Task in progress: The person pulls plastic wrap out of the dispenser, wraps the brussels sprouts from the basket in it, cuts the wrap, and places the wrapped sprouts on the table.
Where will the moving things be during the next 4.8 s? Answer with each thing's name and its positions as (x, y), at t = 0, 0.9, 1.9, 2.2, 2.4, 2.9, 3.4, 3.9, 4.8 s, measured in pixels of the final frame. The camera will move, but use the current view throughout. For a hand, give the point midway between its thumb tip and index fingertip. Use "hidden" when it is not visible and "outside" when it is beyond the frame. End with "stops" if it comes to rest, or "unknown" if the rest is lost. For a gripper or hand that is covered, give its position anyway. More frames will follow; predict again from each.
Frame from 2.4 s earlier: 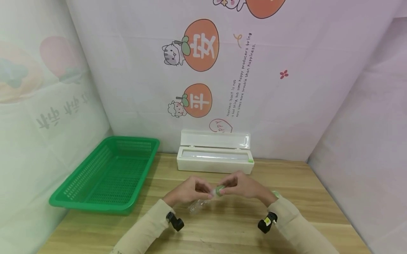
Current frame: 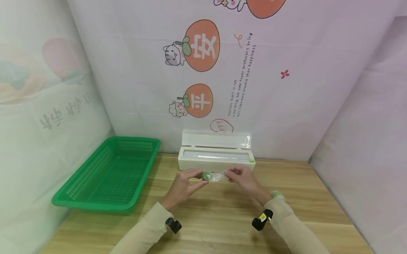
brussels sprout in plastic wrap: (207, 176) (206, 176) (208, 178) (212, 178) (216, 176) (220, 179) (218, 182) (221, 184) (253, 199)
left hand: (212, 179) (210, 178) (218, 178) (219, 179) (219, 179) (222, 182) (221, 182) (224, 186) (256, 200)
right hand: (228, 173) (222, 174) (214, 178) (218, 180) (219, 178) (220, 181) (220, 184) (224, 186) (257, 199)

